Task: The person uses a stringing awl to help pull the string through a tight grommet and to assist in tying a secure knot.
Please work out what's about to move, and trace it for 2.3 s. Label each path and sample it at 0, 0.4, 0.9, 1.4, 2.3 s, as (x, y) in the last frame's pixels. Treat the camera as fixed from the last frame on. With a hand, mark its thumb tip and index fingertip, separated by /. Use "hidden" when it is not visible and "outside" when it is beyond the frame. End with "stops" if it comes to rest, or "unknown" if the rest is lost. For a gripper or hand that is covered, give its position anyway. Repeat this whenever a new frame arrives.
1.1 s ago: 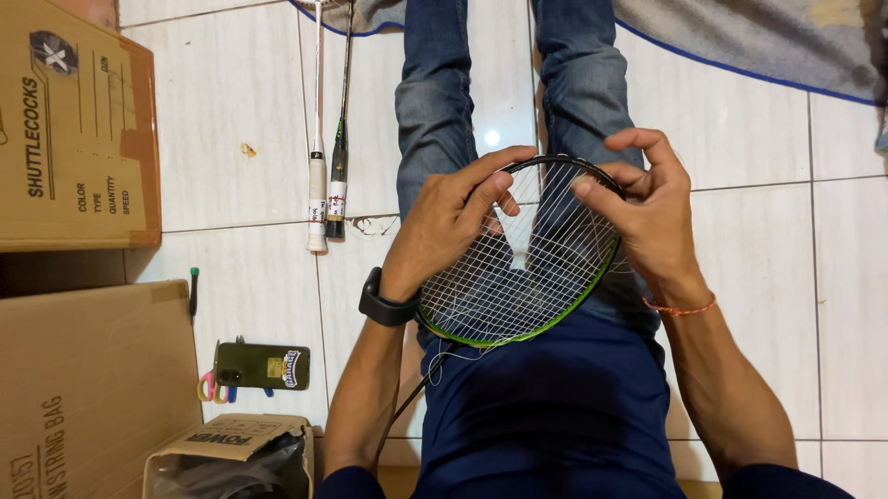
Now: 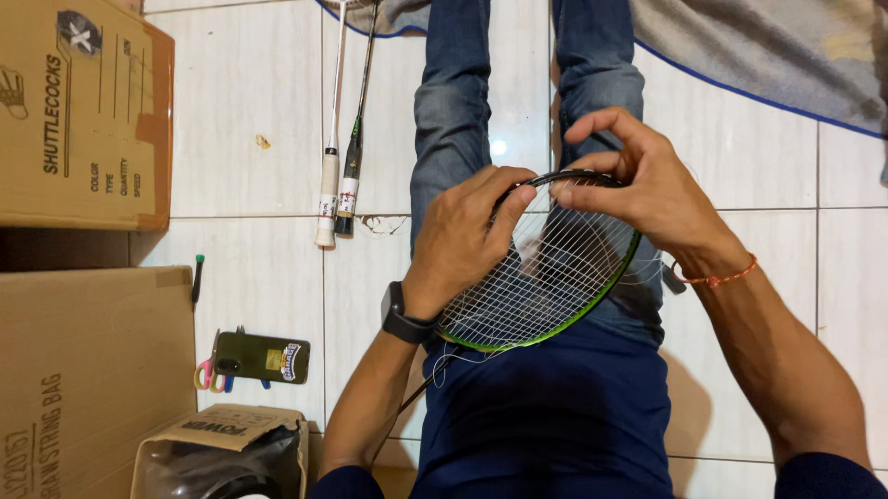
black and green badminton racket with white strings: (536, 263) (539, 265) (522, 266) stops
left hand: (532, 197)/(540, 183) (517, 213)/(522, 196) (486, 209)/(494, 208) (495, 201)/(479, 166) (502, 203)/(502, 189)
right hand: (562, 209)/(569, 144) (546, 210)/(536, 147) (510, 207)/(513, 199) (532, 230)/(544, 233) (506, 214)/(518, 217)

